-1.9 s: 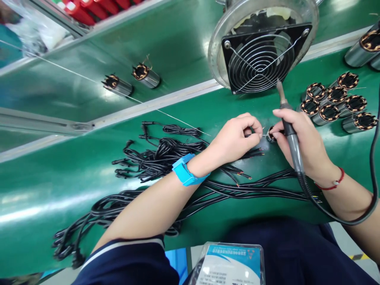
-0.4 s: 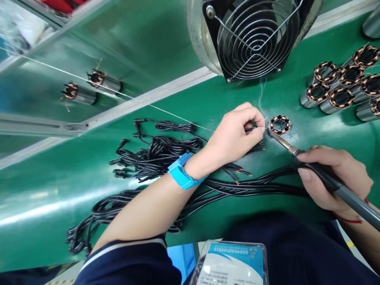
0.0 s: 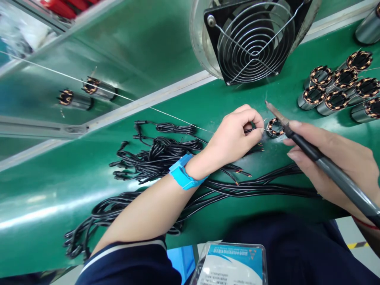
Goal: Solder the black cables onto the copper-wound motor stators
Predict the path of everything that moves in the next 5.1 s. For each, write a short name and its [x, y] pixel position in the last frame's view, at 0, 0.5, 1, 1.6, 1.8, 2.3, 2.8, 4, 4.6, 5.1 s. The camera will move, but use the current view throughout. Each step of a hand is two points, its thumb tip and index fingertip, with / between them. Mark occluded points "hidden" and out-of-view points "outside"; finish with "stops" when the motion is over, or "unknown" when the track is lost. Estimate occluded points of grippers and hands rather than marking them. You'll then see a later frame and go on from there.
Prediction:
soldering iron: [321, 160] [295, 129] [288, 130] [285, 128] [290, 128] [327, 102] [307, 117] [295, 130] [292, 139] [313, 124]
copper-wound motor stator: [275, 128] [275, 127] [275, 129] [273, 132] [272, 134] [242, 109] [239, 105] stops
copper-wound motor stator: [311, 97] [311, 97] [311, 97] [311, 97] [311, 97] [311, 97] [280, 125] [279, 130] [276, 133] [283, 128]
silver solder wire: [142, 105] [138, 103] [122, 118] [120, 118] [120, 116] [104, 106] [113, 110] [120, 94] [119, 106] [143, 76]
left hand: [255, 132]/[259, 134] [255, 131]/[260, 134] [258, 129]/[254, 134] [268, 126]/[261, 133] [265, 124]/[265, 134] [224, 79]/[233, 90] [259, 125]/[258, 130] [263, 128]/[262, 135] [260, 130]/[260, 138] [252, 142]/[251, 142]
right hand: [292, 154]/[288, 124] [275, 134]/[273, 108] [272, 135]/[269, 104] [268, 136]/[264, 109] [272, 129]/[267, 108] [303, 112]/[310, 81] [288, 130]/[286, 100] [279, 139]/[270, 114] [278, 141]/[266, 123] [288, 134]/[286, 97]

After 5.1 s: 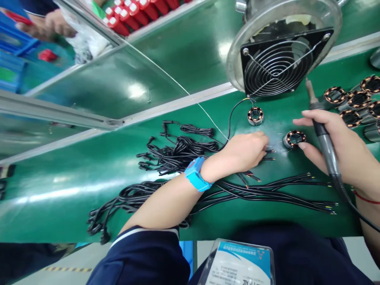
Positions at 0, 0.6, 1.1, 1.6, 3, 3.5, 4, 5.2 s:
soldering iron: [324, 139] [327, 144] [327, 148] [322, 152] [332, 154] [331, 153] [322, 146] [305, 142]
silver solder wire: [181, 87] [165, 101] [168, 101] [160, 113] [175, 116] [174, 116] [173, 115] [178, 105]
left hand: [263, 149]/[262, 149] [282, 145]/[277, 145] [287, 141]/[275, 149] [284, 150]/[279, 155] [267, 140]/[267, 145] [266, 139]/[267, 144] [266, 138]/[267, 142] [275, 137]/[271, 139]
right hand: [299, 145]/[300, 113] [291, 144]/[307, 115] [286, 146]/[302, 119] [288, 150]/[297, 125] [310, 151]/[305, 148] [315, 150]/[309, 145] [299, 142]/[307, 111] [278, 141]/[286, 115]

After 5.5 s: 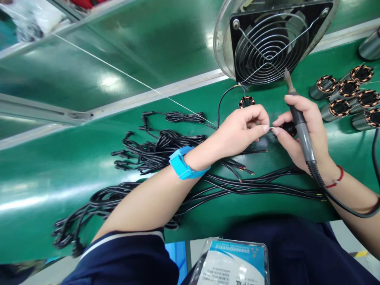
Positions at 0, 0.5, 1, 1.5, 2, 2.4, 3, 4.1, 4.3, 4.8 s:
soldering iron: [302, 128] [299, 132] [297, 138] [301, 135] [332, 166] [328, 170] [327, 170] [329, 159] [332, 160] [328, 163]
silver solder wire: [154, 90] [156, 87] [153, 97] [154, 96] [160, 99] [163, 100] stops
left hand: [268, 128]/[265, 130] [268, 135]/[267, 136] [264, 135]/[265, 136] [263, 132]/[265, 134] [263, 132]/[264, 135] [264, 131]/[264, 136] stops
right hand: [273, 131]/[283, 100] [273, 133]/[275, 107] [277, 138]/[270, 115] [282, 134]/[276, 108] [308, 164]/[307, 155] [303, 165]/[301, 157] [302, 165]/[300, 158] [314, 158]/[308, 147] [315, 160]/[315, 145] [308, 163]/[304, 152]

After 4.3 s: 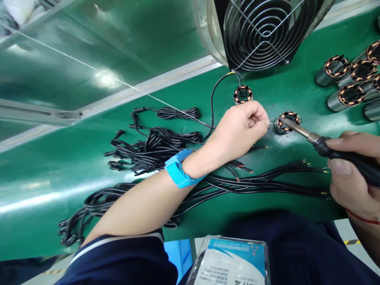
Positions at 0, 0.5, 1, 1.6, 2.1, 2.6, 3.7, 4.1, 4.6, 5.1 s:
soldering iron: [343, 158] [339, 162] [339, 162] [345, 154] [312, 124] [305, 119] [303, 137] [307, 130] [332, 165] [332, 166]
copper-wound motor stator: [287, 122] [287, 122] [287, 122] [287, 122] [289, 122] [284, 120] [278, 124] [283, 122] stops
silver solder wire: [140, 91] [141, 90] [142, 91] [141, 92] [140, 89] [136, 89] [139, 79] [141, 81] [149, 85] [155, 88]
left hand: [263, 124]/[264, 128] [265, 124]/[265, 129] [265, 124]/[265, 129] [264, 124]/[264, 128] [263, 124]/[265, 128] [262, 118]/[266, 120] [259, 127]/[265, 133] [259, 125]/[264, 131] [260, 127]/[263, 134] [262, 126]/[263, 134]
right hand: [322, 158]/[323, 141] [314, 161]/[310, 149] [315, 161]/[310, 151] [319, 153]/[328, 129] [283, 128]/[284, 91] [281, 124]/[281, 94] [283, 136]/[273, 111] [283, 127]/[280, 96] [312, 164]/[310, 157] [306, 162]/[305, 157]

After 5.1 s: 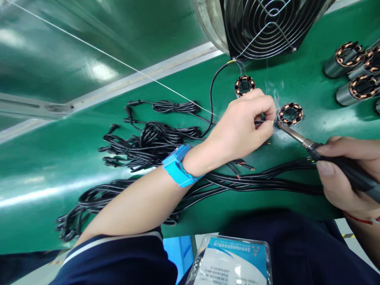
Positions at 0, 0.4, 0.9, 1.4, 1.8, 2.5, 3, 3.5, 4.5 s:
soldering iron: [341, 165] [343, 152] [329, 122] [314, 122] [313, 124] [307, 129] [304, 127] [344, 120] [361, 117]
copper-wound motor stator: [245, 86] [245, 86] [245, 86] [245, 86] [245, 86] [245, 86] [245, 86] [248, 84] outside
copper-wound motor stator: [290, 115] [290, 115] [289, 116] [288, 114] [291, 113] [289, 127] [286, 129] [256, 105] outside
bundled black cable: [176, 108] [176, 108] [176, 108] [176, 108] [176, 108] [176, 108] [176, 108] [158, 101] hidden
bundled black cable: [178, 132] [178, 133] [177, 133] [177, 133] [177, 132] [175, 133] [173, 133] [153, 129] hidden
left hand: [265, 122]/[267, 130] [263, 120]/[268, 128] [263, 119]/[269, 127] [261, 117]/[270, 122] [272, 120]/[275, 122] [273, 116]/[269, 125] [269, 117]/[270, 128] [241, 95]/[242, 104] outside
right hand: [312, 160]/[311, 155] [310, 151]/[312, 127] [293, 127]/[295, 83] [288, 124]/[285, 95] [288, 124]/[288, 96] [284, 132]/[281, 98] [281, 124]/[277, 101] [308, 113]/[320, 74] [322, 112]/[333, 74]

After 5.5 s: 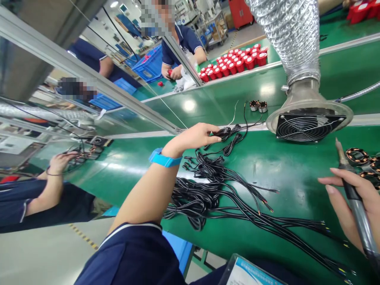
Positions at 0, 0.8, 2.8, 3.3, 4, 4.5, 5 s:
soldering iron: [355, 202] [349, 199] hidden [371, 201] outside [340, 190] [326, 192]
copper-wound motor stator: [356, 157] [356, 157] [356, 157] [356, 157] [356, 157] [314, 176] [302, 177]
bundled black cable: [221, 134] [201, 92] [193, 116] stops
bundled black cable: [233, 141] [205, 93] [202, 114] stops
bundled black cable: [211, 164] [211, 164] [215, 166] [230, 158] [229, 150] [236, 157] [235, 157]
silver solder wire: [172, 112] [172, 112] [172, 112] [187, 126] [216, 134] [221, 132] [220, 129]
left hand: [221, 141]/[221, 141] [197, 97]/[191, 85] [204, 167]/[213, 159] [229, 158]/[241, 145] [265, 159]/[264, 153] [278, 196]/[280, 192] [290, 180]/[289, 179]

